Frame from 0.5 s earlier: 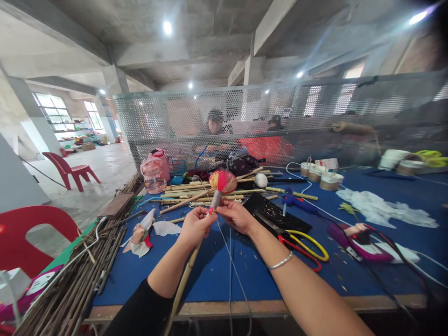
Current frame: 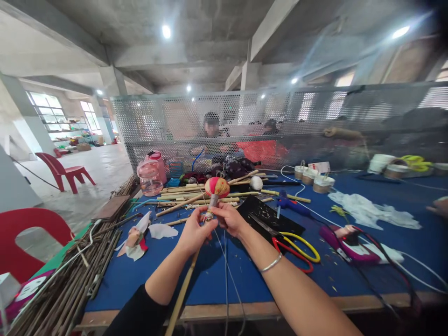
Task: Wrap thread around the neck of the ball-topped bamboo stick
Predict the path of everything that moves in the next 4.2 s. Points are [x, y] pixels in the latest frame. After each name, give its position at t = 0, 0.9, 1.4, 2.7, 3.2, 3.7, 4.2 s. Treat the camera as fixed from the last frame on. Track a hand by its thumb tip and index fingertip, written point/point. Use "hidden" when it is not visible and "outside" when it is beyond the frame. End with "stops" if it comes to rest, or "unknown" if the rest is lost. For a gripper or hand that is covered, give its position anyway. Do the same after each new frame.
bamboo stick with red and yellow ball top: [195, 259] [198, 252] [192, 258] [189, 262] [185, 262] [189, 264] [186, 260]
left hand: [217, 221]/[211, 212] [214, 213]/[216, 221] [213, 218]/[207, 218] [213, 217]/[204, 216] [208, 213]/[199, 212] [209, 215]/[203, 215] [206, 215]/[199, 213]

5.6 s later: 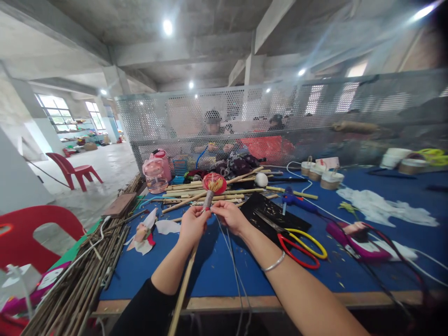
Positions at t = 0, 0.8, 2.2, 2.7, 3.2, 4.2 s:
bamboo stick with red and yellow ball top: [193, 254] [194, 259] [191, 258] [195, 252] [194, 254] [191, 263]

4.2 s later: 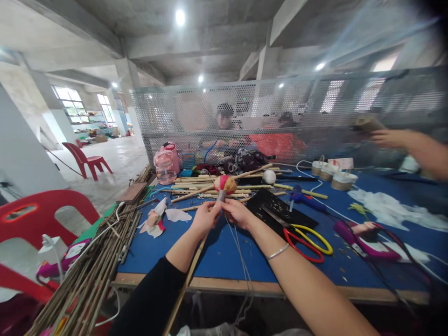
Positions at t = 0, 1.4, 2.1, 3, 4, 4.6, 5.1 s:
bamboo stick with red and yellow ball top: [199, 250] [187, 250] [190, 249] [192, 247] [196, 242] [204, 238] [205, 242]
grey thread: [237, 246] [239, 194] [233, 245] stops
left hand: [224, 203]/[220, 207] [204, 197]/[202, 203] [212, 201]/[210, 205] [216, 206]/[213, 202] [217, 200]/[213, 196] [216, 199]/[220, 211] [229, 202]/[221, 202]
right hand: [217, 202]/[221, 208] [226, 110]/[226, 114] [245, 213]/[244, 206] [214, 204]/[217, 205] [221, 198]/[220, 201] [223, 200]/[218, 198] [221, 196]/[223, 202]

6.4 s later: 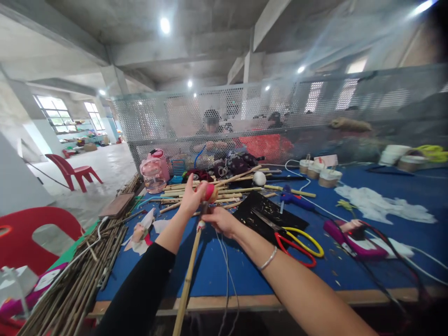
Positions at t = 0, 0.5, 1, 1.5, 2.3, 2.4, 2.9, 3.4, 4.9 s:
grey thread: [225, 258] [221, 246] [222, 248] [224, 251] [221, 249] [221, 246] [222, 251] stops
left hand: [208, 184]/[199, 178] [204, 185]/[198, 181] [209, 200]/[205, 208] [210, 204]/[216, 216] [207, 203]/[203, 205] [208, 204]/[205, 207] [211, 206]/[210, 211] [209, 206]/[204, 208] [209, 206]/[208, 212]
right hand: [201, 216]/[205, 218] [204, 208]/[207, 211] [209, 202]/[216, 207] [209, 203]/[212, 210] [209, 203]/[215, 205] [210, 202]/[216, 204] [209, 205]/[214, 210] [211, 203]/[218, 205] [209, 202]/[211, 205]

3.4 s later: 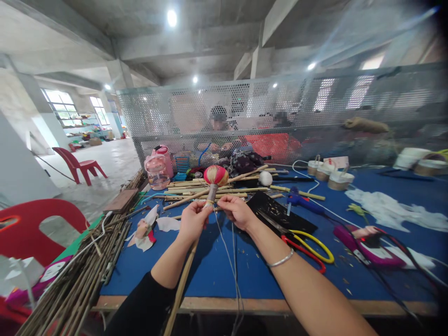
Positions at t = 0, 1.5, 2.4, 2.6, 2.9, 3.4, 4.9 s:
grey thread: [227, 250] [229, 250] [230, 253] [230, 254] [231, 257] [234, 261] [232, 255]
left hand: [215, 205]/[209, 207] [215, 205]/[213, 211] [214, 203]/[209, 203] [216, 200]/[211, 199] [215, 202]/[214, 201] [215, 210]/[216, 214] [221, 215]/[214, 210]

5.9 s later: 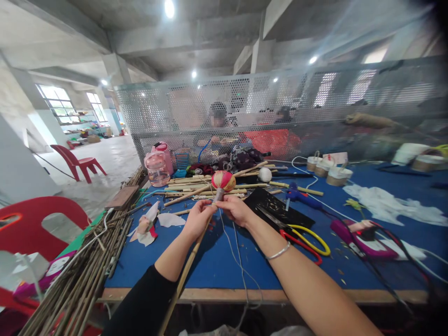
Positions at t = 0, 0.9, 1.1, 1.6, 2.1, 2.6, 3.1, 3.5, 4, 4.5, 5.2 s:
left hand: [217, 206]/[214, 205] [216, 203]/[210, 201] [216, 202]/[217, 209] [220, 211]/[214, 205] [213, 202]/[209, 201] [207, 204]/[213, 213] [209, 197]/[202, 206] [218, 211]/[212, 212] [216, 203]/[209, 207] [223, 208]/[215, 207] [215, 202]/[213, 204]

